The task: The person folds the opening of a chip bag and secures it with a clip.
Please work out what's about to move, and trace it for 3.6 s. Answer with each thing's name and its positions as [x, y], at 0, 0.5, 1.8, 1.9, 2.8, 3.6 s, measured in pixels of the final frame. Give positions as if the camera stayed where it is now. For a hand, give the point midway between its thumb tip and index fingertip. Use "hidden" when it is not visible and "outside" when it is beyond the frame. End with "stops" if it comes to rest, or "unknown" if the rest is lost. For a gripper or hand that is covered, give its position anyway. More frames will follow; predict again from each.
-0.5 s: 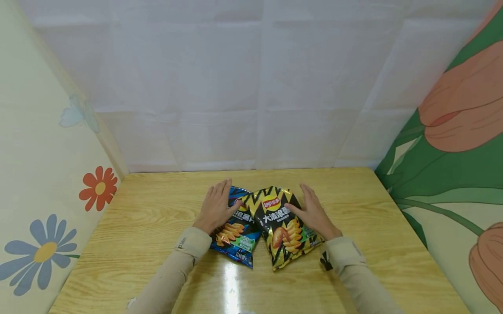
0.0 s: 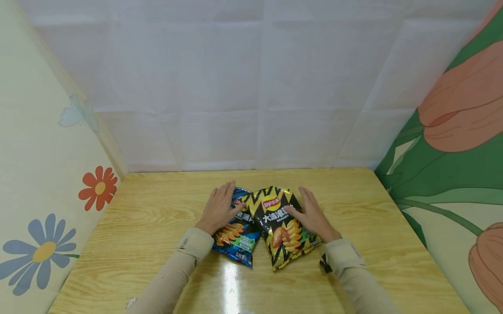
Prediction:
left hand: [247, 193] [250, 196] [255, 201] [256, 201] [257, 203] [257, 206]
right hand: [301, 197] [300, 201] [297, 205] [297, 205] [299, 205] [301, 207]

